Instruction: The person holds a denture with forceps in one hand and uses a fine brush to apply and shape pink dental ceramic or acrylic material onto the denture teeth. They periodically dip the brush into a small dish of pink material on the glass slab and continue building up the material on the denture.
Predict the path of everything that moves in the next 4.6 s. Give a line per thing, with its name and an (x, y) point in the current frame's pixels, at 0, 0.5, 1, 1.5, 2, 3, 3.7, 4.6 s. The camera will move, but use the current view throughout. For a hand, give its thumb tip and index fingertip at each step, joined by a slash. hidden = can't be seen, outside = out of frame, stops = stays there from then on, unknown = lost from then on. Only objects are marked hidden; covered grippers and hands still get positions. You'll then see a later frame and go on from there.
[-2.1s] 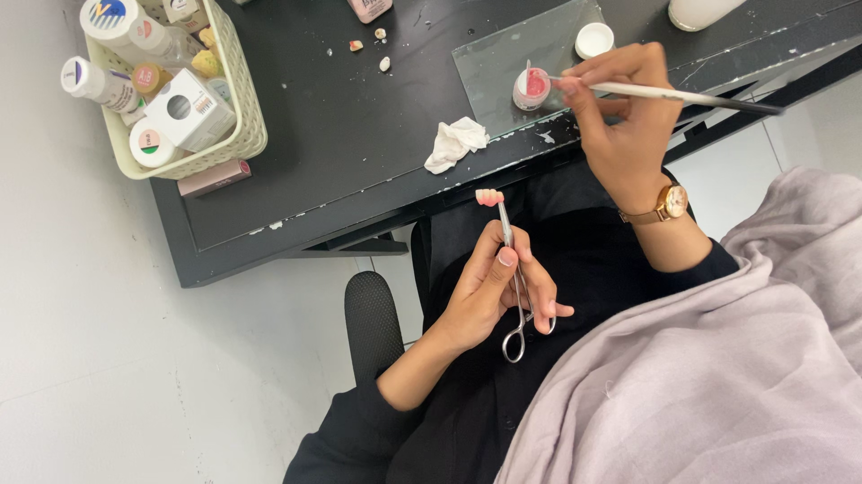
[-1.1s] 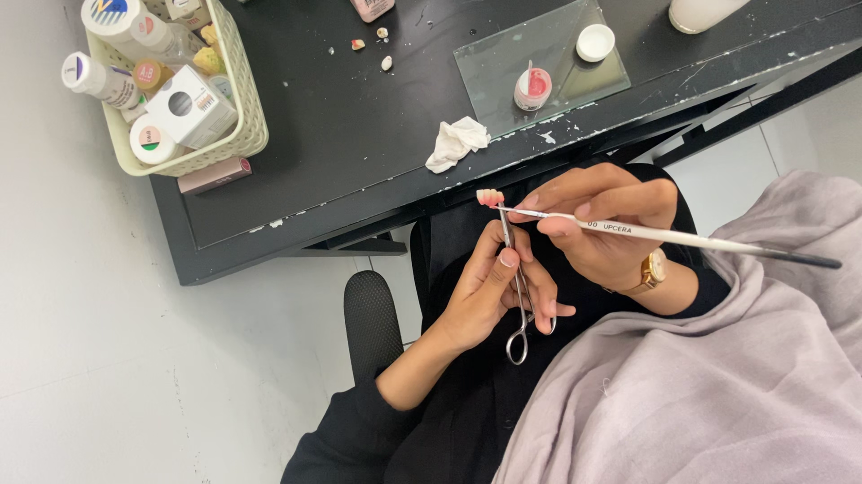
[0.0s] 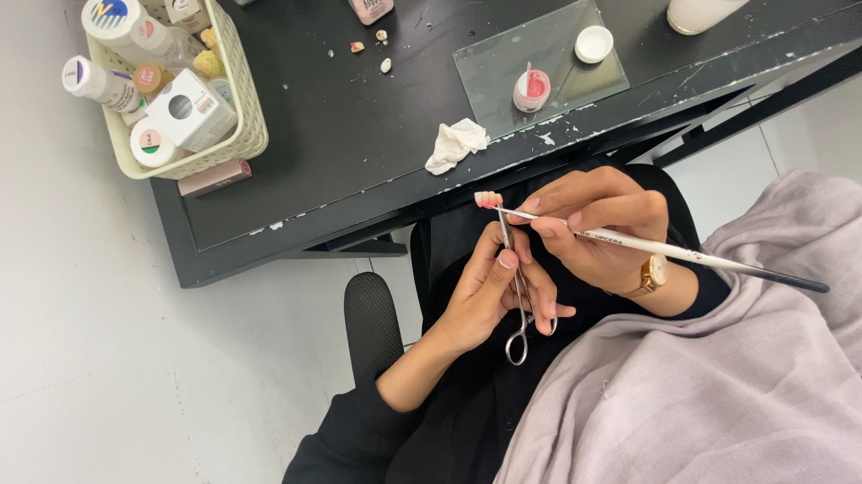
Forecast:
white fine brush with black end: (660, 247) (659, 248) (659, 247) (663, 246) (698, 58) (606, 62) (597, 45) (681, 222)
right hand: (540, 217)/(575, 218) (536, 216)/(574, 225) (537, 215)/(573, 221) (541, 214)/(577, 224) (597, 65)/(645, 54) (552, 77)/(560, 69) (542, 70)/(561, 62) (538, 204)/(574, 198)

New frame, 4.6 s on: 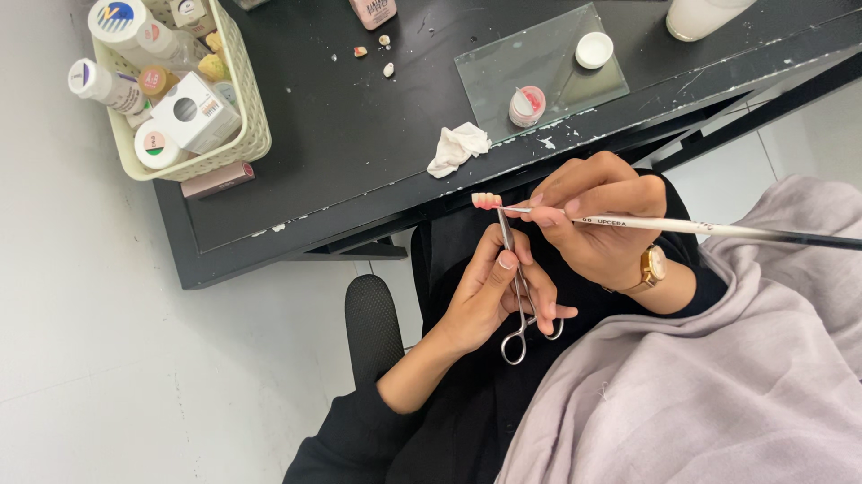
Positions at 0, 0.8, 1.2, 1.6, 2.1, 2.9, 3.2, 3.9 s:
white fine brush with black end: (680, 226) (672, 240) (679, 235) (672, 239) (676, 247) (673, 257) (675, 253) (677, 245)
right hand: (538, 207)/(575, 202) (525, 216)/(565, 210) (533, 212)/(568, 220) stops

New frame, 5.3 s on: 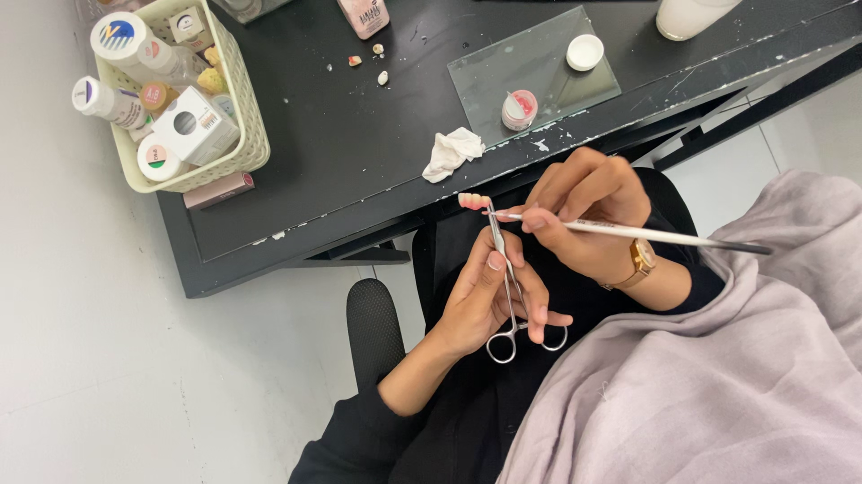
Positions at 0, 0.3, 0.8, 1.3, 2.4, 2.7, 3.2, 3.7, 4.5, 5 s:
white fine brush with black end: (633, 233) (606, 236) (609, 213) (603, 205) (617, 222) (666, 176) (665, 138) (689, 177) (550, 178) (545, 201)
steel locking forceps: (509, 282) (504, 278) (504, 279) (505, 277) (510, 284) (512, 293) (517, 295) (520, 294) (527, 316) (527, 317)
small denture with pink gum: (474, 202) (470, 197) (474, 201) (474, 203) (481, 206) (490, 205) (502, 207) (505, 206) (551, 257) (553, 257)
left hand: (487, 250)/(515, 260) (480, 248)/(519, 249) (481, 248)/(511, 264) (483, 251)/(512, 264) (495, 256)/(515, 264) (500, 259)/(513, 264) (511, 261)/(518, 266) (514, 261)/(519, 267) (532, 292)/(547, 312) (533, 292)/(550, 313)
right hand: (528, 212)/(563, 207) (518, 236)/(555, 225) (522, 197)/(558, 200) (529, 209)/(557, 194) (546, 215)/(562, 196) (570, 202)/(568, 188) (569, 173)/(564, 169) (582, 200)/(583, 176) (540, 173)/(539, 192) (521, 181)/(548, 206)

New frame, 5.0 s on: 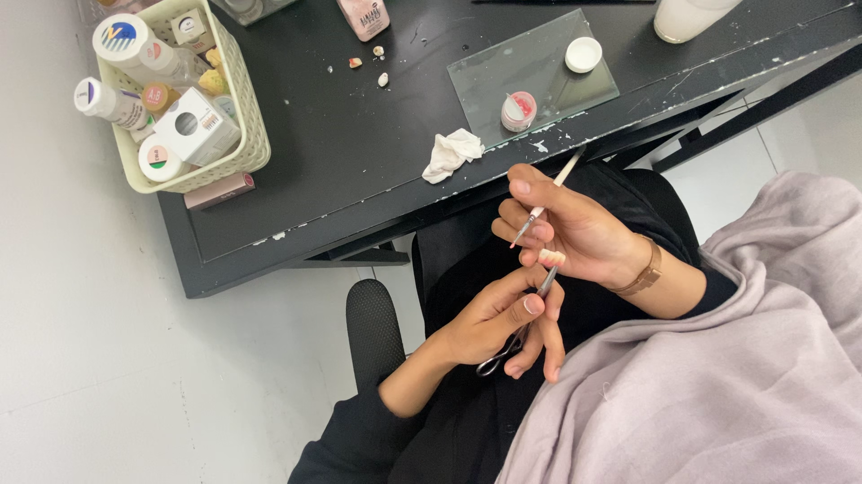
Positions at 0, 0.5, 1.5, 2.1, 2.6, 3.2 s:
white fine brush with black end: (544, 202) (536, 195) (535, 191) stops

